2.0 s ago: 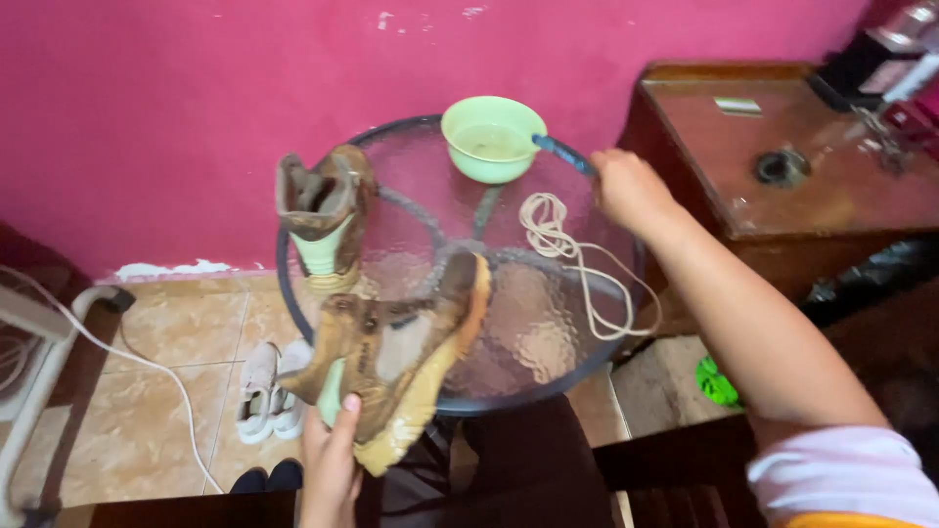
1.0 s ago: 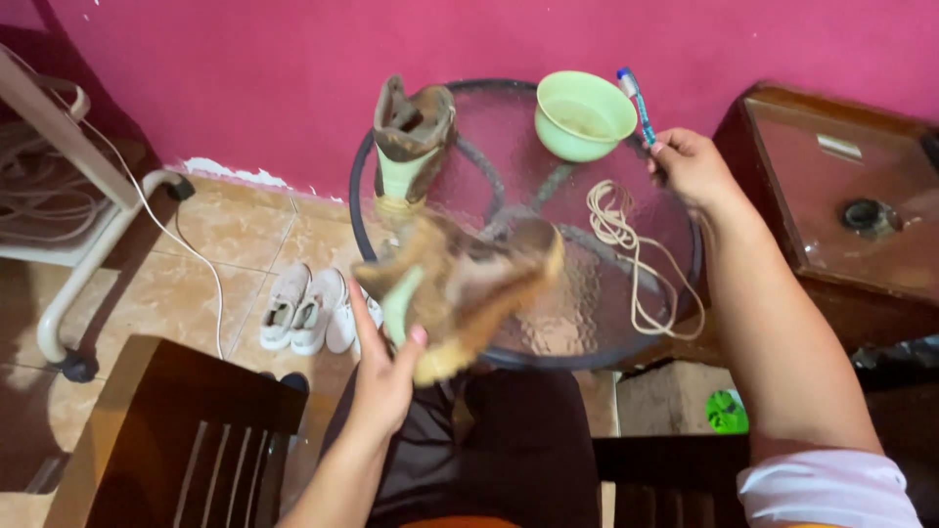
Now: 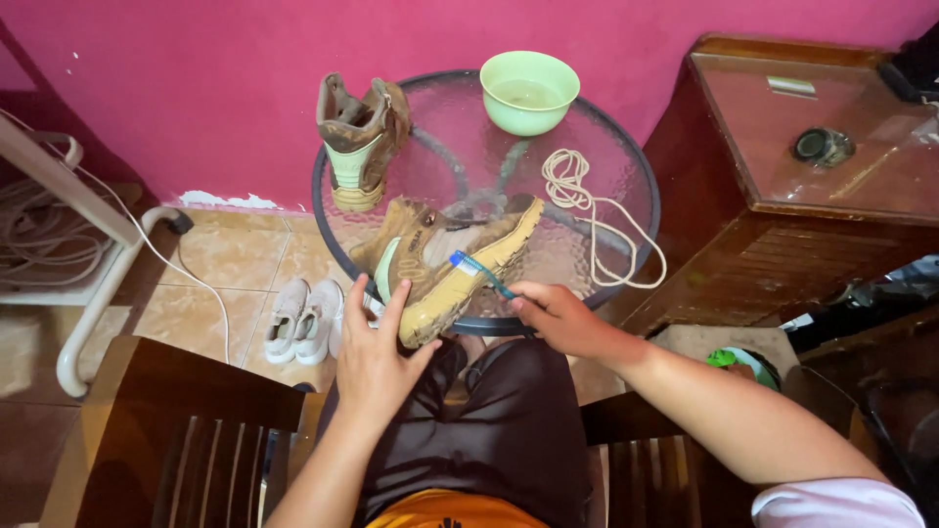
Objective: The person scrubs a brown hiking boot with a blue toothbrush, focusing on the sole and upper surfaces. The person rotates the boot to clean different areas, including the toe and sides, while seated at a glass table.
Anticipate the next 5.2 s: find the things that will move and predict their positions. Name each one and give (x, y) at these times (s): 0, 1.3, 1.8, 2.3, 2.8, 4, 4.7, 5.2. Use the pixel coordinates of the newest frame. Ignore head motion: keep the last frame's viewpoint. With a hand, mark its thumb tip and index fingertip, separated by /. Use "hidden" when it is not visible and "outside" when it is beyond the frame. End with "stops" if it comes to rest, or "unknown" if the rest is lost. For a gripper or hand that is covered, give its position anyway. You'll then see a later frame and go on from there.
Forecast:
brown hiking boot: (440, 264) (475, 242) (472, 241) (472, 236) (470, 238) (474, 251) (469, 249) (459, 246)
blue toothbrush: (489, 276) (473, 271) (468, 285) (467, 294) (492, 256) (507, 231) (523, 235) (516, 236)
left hand: (435, 345)/(405, 276) (477, 305)/(432, 236) (471, 301)/(422, 229) (467, 303)/(420, 231) (462, 302)/(413, 232) (468, 319)/(420, 251) (461, 313)/(409, 248) (459, 304)/(398, 248)
right hand: (515, 300)/(501, 303) (510, 292)/(502, 276) (507, 301)/(500, 285) (510, 312)/(499, 295) (528, 282)/(516, 263) (537, 258)/(529, 239) (544, 261)/(542, 251) (538, 269)/(532, 257)

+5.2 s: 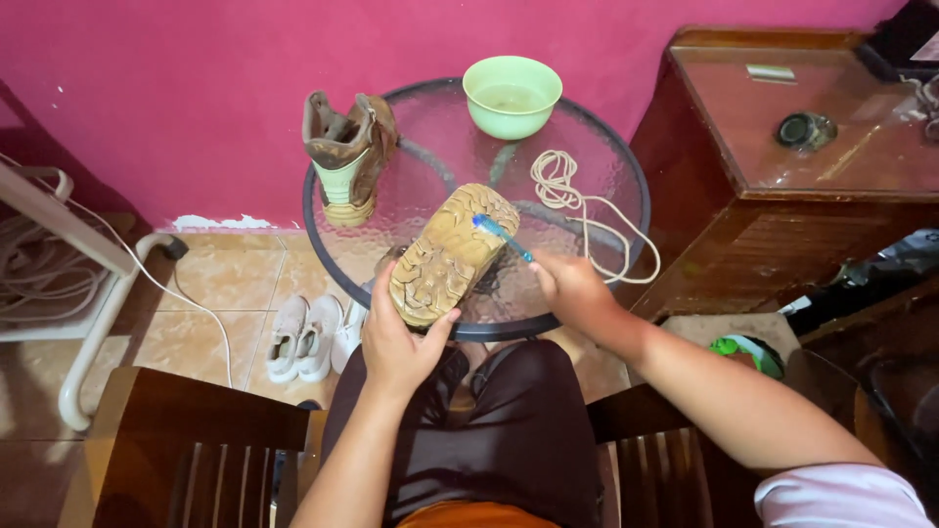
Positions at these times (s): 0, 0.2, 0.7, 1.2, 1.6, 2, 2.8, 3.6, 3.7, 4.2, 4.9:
brown hiking boot: (452, 255) (448, 252) (449, 257) (462, 268) (460, 272) (460, 273) (450, 264) stops
blue toothbrush: (509, 241) (496, 258) (527, 235) (532, 215) (515, 231) (515, 236) (539, 225) (517, 241) (547, 230) (500, 257) (488, 254)
left hand: (456, 312)/(392, 261) (451, 307)/(383, 261) (451, 316)/(386, 268) (446, 335)/(392, 273) (451, 342)/(394, 275) (443, 343)/(389, 278) (441, 330)/(378, 279) (425, 317)/(365, 276) (425, 315)/(364, 275) (428, 311)/(364, 276) (446, 322)/(377, 281)
right hand: (533, 271)/(527, 260) (521, 291)/(520, 278) (551, 259)/(539, 248) (559, 242)/(551, 234) (541, 261)/(536, 256) (543, 262)/(533, 252) (561, 251)/(554, 253) (553, 268)/(542, 263) (572, 252)/(561, 251) (528, 287)/(516, 274) (519, 292)/(514, 282)

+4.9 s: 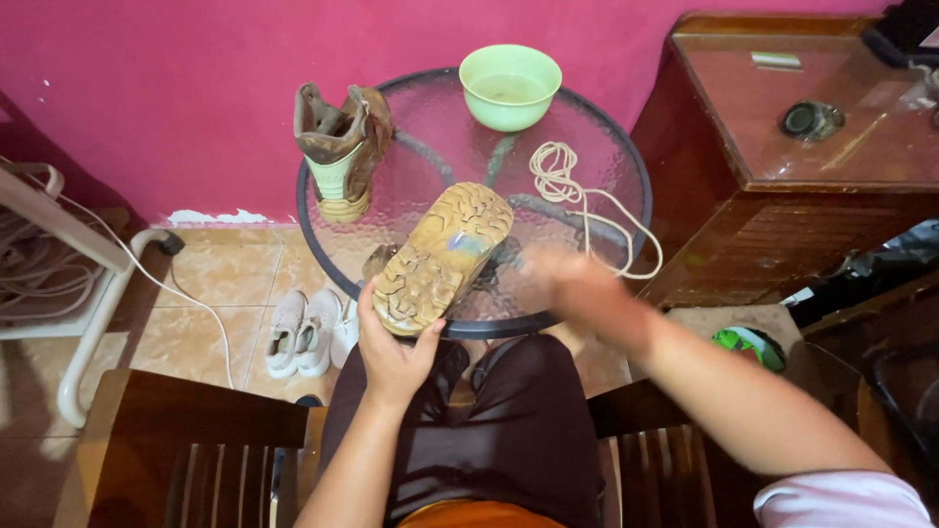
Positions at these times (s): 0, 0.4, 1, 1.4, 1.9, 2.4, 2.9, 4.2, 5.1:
brown hiking boot: (440, 260) (443, 259) (454, 271) (457, 278) (458, 275) (456, 265) (452, 263) stops
blue toothbrush: (487, 251) (509, 227) (488, 257) (518, 251) (520, 246) (477, 282) (459, 296) (471, 291) (497, 267)
left hand: (444, 321)/(373, 280) (449, 325)/(378, 279) (473, 347)/(417, 290) (484, 359)/(457, 307) (482, 353)/(453, 298) (462, 335)/(407, 273) (462, 337)/(404, 270) (443, 325)/(380, 271) (439, 325)/(375, 275)
right hand: (519, 289)/(514, 279) (533, 258)/(534, 254) (530, 283)/(519, 270) (551, 275)/(551, 266) (553, 264)/(536, 255) (520, 305)/(506, 297) (495, 316)/(488, 301) (512, 308)/(500, 291) (530, 282)/(519, 268)

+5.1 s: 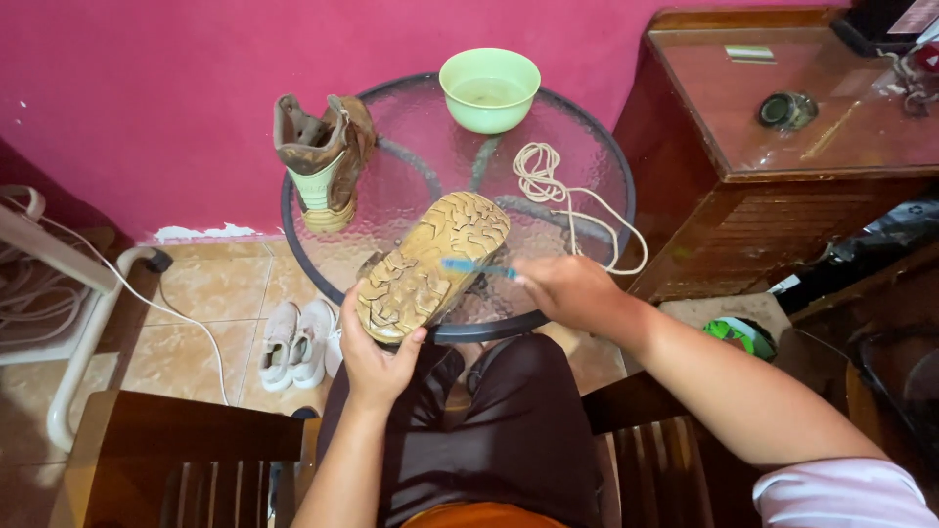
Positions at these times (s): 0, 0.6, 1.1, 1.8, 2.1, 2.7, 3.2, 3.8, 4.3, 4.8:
brown hiking boot: (433, 265) (441, 273) (443, 276) (446, 278) (447, 278) (445, 278) (433, 262) (442, 250) (431, 249) (435, 242)
blue toothbrush: (484, 268) (513, 222) (488, 245) (508, 216) (505, 221) (533, 229) (501, 237) (503, 220) (511, 212) (512, 216)
left hand: (427, 329)/(361, 282) (430, 345)/(368, 287) (432, 351)/(370, 291) (436, 356)/(377, 294) (438, 358)/(380, 296) (435, 357)/(374, 293) (418, 318)/(356, 278) (419, 242)/(374, 216) (394, 226)/(357, 215) (395, 220)/(360, 214)
right hand: (518, 282)/(506, 269) (539, 258)/(530, 255) (517, 263)/(513, 258) (529, 245)/(535, 251) (532, 245)/(531, 251) (548, 250)/(551, 259) (535, 261)/(527, 265) (524, 254)/(520, 252) (529, 244)/(526, 243) (524, 246)/(522, 264)

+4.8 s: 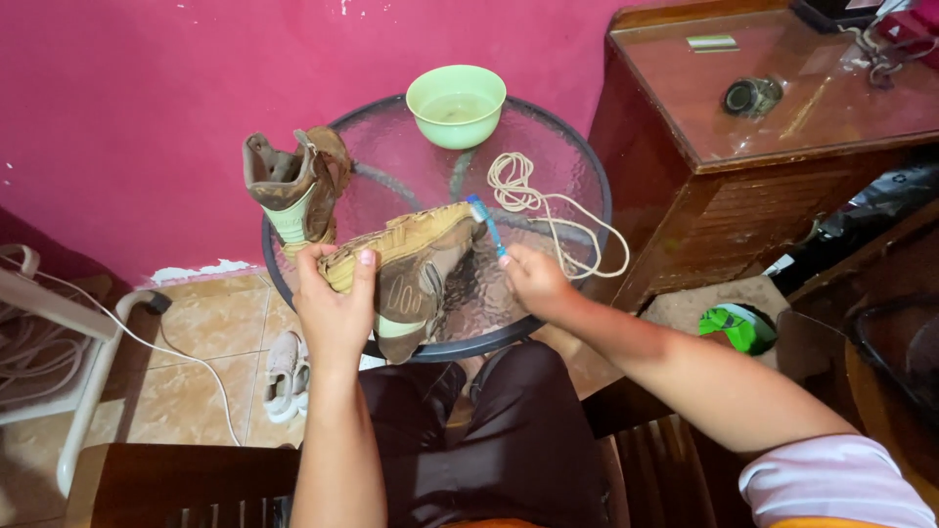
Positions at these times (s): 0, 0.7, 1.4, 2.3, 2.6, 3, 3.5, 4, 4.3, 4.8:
brown hiking boot: (408, 265) (417, 273) (430, 273) (437, 268) (444, 269) (439, 274) (431, 270) (434, 274) (433, 269) (424, 255)
blue toothbrush: (490, 229) (454, 256) (439, 322) (484, 259) (472, 271) (483, 252) (480, 279) (518, 214) (511, 220) (522, 208)
left hand: (364, 249)/(331, 246) (349, 268)/(350, 255) (396, 293)/(385, 270) (453, 322)/(390, 281) (452, 329)/(403, 280) (450, 349)/(447, 297) (425, 354)/(441, 299) (405, 301)/(372, 258) (395, 291)/(357, 269) (388, 283)/(361, 255)
right hand: (505, 257)/(505, 275) (481, 287)/(476, 277) (480, 320)/(482, 314) (516, 276)/(520, 291) (505, 290)/(511, 304) (515, 275)/(514, 278) (519, 291)/(516, 290) (552, 237)/(544, 230) (546, 241)/(538, 231) (555, 232)/(548, 223)

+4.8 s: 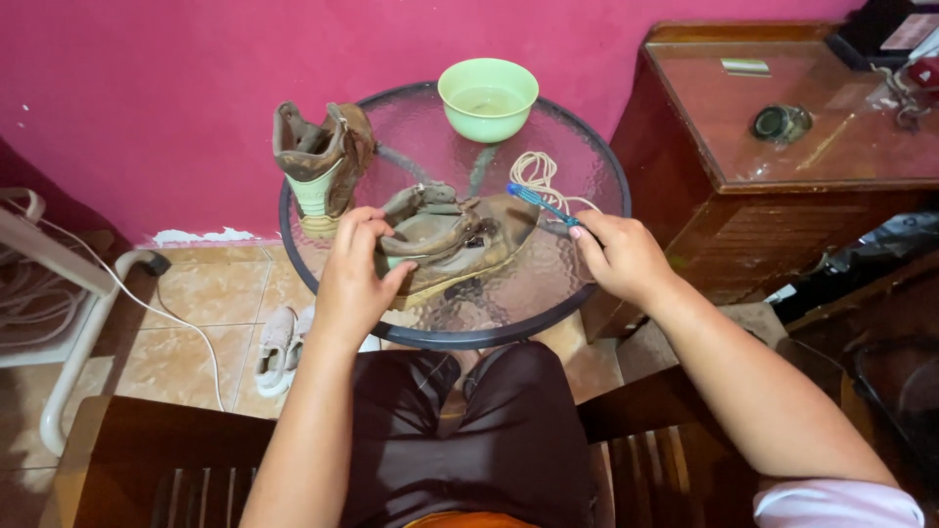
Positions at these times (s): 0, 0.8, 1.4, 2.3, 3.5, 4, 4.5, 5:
brown hiking boot: (449, 242) (446, 242) (445, 242) (445, 245) (451, 247) (448, 247) (448, 244) (428, 221)
blue toothbrush: (547, 207) (539, 218) (544, 213) (539, 219) (540, 227) (540, 229) (545, 222) (543, 128)
left hand: (410, 265)/(387, 235) (423, 287)/(380, 234) (418, 290)/(378, 240) (423, 305)/(379, 236) (440, 259)/(414, 233) (435, 232)/(419, 225) (426, 217)/(416, 192) (429, 246)/(364, 163)
right hand: (578, 234)/(571, 224) (570, 242)/(564, 234) (574, 238)/(568, 230) (569, 242)/(565, 234) (564, 244)/(560, 242) (564, 246)/(560, 243) (566, 242)/(560, 243) (569, 155)/(569, 143)

